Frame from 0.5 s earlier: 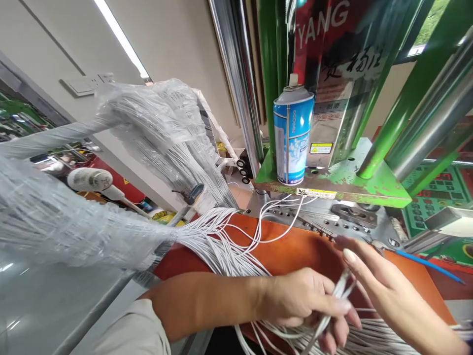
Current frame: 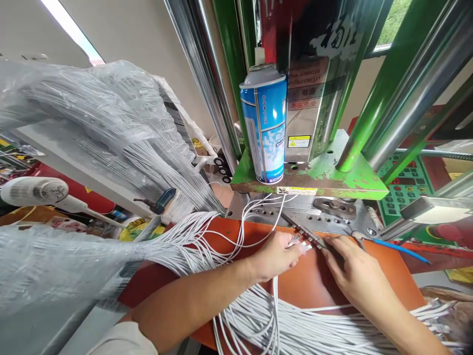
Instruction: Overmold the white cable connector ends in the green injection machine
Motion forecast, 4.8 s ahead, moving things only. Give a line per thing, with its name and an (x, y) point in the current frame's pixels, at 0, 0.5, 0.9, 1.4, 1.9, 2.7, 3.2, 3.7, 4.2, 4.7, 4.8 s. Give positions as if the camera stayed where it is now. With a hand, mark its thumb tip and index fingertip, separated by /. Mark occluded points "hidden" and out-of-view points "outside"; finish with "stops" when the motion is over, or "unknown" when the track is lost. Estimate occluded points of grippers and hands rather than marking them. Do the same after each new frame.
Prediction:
slotted metal jig bar: (307, 234) (305, 241) (305, 239) (304, 237) (303, 238) (300, 238) (302, 242) (301, 242) (298, 244) (302, 248) (298, 244)
bunch of four white cables: (288, 252) (290, 260) (292, 262) (289, 257) (287, 257) (287, 258) (289, 264) (289, 266) (288, 269) stops
left hand: (310, 245)/(302, 255) (310, 252)/(305, 262) (308, 247)/(302, 258) (293, 233)/(288, 243) (291, 239)/(291, 247) (287, 234)/(278, 247) (290, 234)/(281, 241) (290, 262)/(288, 270) (305, 270)/(298, 275) (294, 236)/(292, 239) (284, 231)/(285, 228)
right hand: (324, 249)/(321, 245) (319, 256)/(312, 252) (320, 255)/(314, 251) (322, 252)/(318, 247) (318, 257)/(314, 252) (322, 259)/(314, 251) (317, 258)/(311, 249) (318, 258)/(310, 250) (315, 258)/(307, 252) (311, 267)/(306, 249) (311, 265)/(306, 249)

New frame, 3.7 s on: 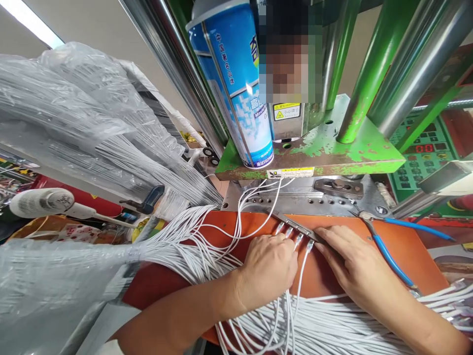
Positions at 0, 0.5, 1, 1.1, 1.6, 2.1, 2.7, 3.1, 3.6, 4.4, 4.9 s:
bunch of four white cables: (260, 192) (260, 192) (260, 192) (260, 192) (279, 184) (282, 188) (279, 188) (284, 181) (287, 176) (303, 305) (291, 293)
bunch of four white cables: (292, 254) (291, 257) (291, 264) (290, 260) stops
left hand: (291, 251)/(290, 260) (308, 259)/(301, 264) (291, 225)/(290, 228) (280, 220)/(281, 217) (280, 197)/(275, 178) (294, 193)/(287, 186) (302, 186)/(300, 191) (301, 190)/(295, 193) (295, 158)/(298, 176) (317, 298)/(302, 309) (265, 267)/(268, 274)
right hand: (321, 246)/(312, 238) (318, 246)/(310, 239) (314, 255)/(308, 236) (314, 253)/(308, 237) (314, 253)/(310, 237) (314, 253)/(311, 237) (319, 250)/(312, 231) (315, 146)/(319, 157) unknown

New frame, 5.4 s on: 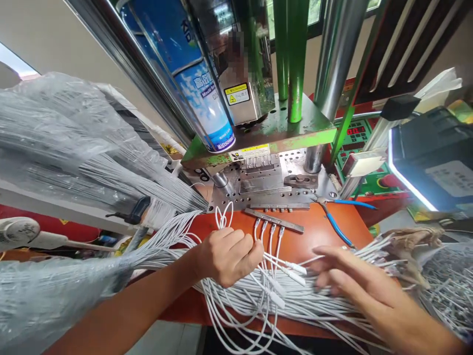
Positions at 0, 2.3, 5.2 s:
bunch of four white cables: (268, 240) (265, 197) (262, 195)
left hand: (255, 253)/(261, 250) (259, 184)/(262, 167) (289, 316)/(284, 332)
right hand: (325, 270)/(312, 260) (269, 170)/(262, 166) unknown

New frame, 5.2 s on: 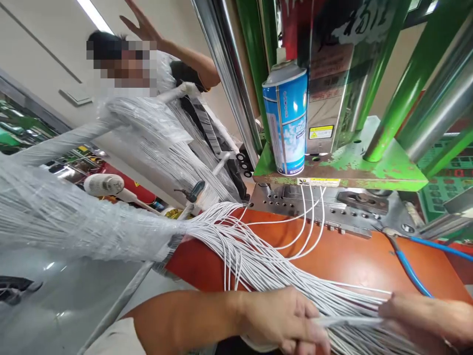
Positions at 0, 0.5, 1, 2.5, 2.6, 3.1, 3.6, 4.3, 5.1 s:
slotted metal jig bar: (338, 228) (338, 228) (338, 228) (348, 242) (344, 241) (350, 239) (352, 244) (349, 243) (340, 241)
bunch of four white cables: (344, 321) (351, 308) (334, 296) (325, 262) (325, 260) (328, 260) (324, 260) (323, 258) (315, 255)
left hand: (341, 351)/outside (377, 304)/(373, 320) (360, 290)/(361, 288) (356, 257)/(349, 265) (355, 257)/(348, 265) (345, 247)/(336, 259) (336, 238)/(331, 248) (333, 240)/(327, 249) (315, 233)/(316, 241)

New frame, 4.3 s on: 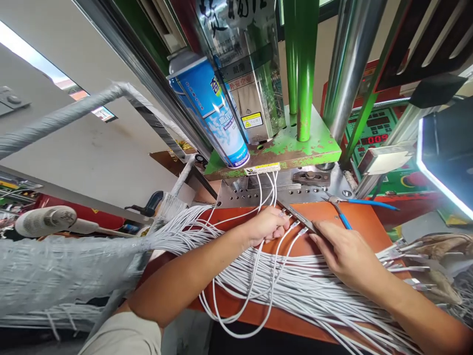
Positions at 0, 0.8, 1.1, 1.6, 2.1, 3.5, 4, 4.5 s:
slotted metal jig bar: (302, 219) (295, 219) (296, 223) (296, 223) (294, 224) (285, 223) (292, 228) (292, 228)
bunch of four white cables: (269, 189) (269, 189) (269, 189) (269, 189) (269, 189) (263, 188) (265, 182) (267, 178)
bunch of four white cables: (285, 238) (279, 237) (279, 238) (282, 241) (282, 241) (276, 244) stops
left hand: (291, 219)/(286, 229) (277, 217)/(278, 224) (281, 214)/(280, 225) (292, 240)/(284, 244) (295, 246)/(290, 249) (277, 176)/(280, 181) (277, 176)/(280, 181) (272, 170)/(280, 177)
right hand: (313, 237)/(315, 241) (311, 237)/(311, 235) (308, 244)/(308, 243) (309, 239)/(307, 237) (307, 239)/(305, 239) (303, 236)/(298, 230) (321, 222)/(311, 209) (275, 148)/(279, 144)

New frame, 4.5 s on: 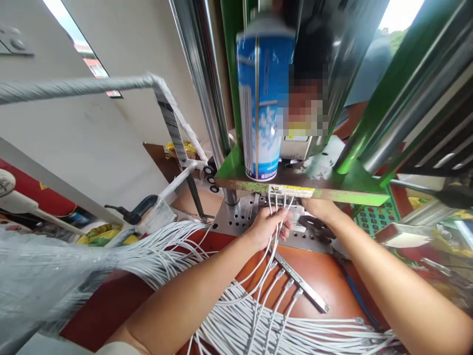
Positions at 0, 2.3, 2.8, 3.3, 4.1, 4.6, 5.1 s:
slotted metal jig bar: (299, 281) (294, 241) hidden hidden (284, 202) hidden hidden
bunch of four white cables: (278, 298) (286, 275) (281, 218) (278, 245) (280, 226) stops
left hand: (289, 209)/(291, 216) (292, 342)/(277, 327) (294, 221)/(285, 226) (278, 216)/(284, 201) unknown
right hand: (290, 186)/(292, 183) (316, 250)/(309, 247) unknown

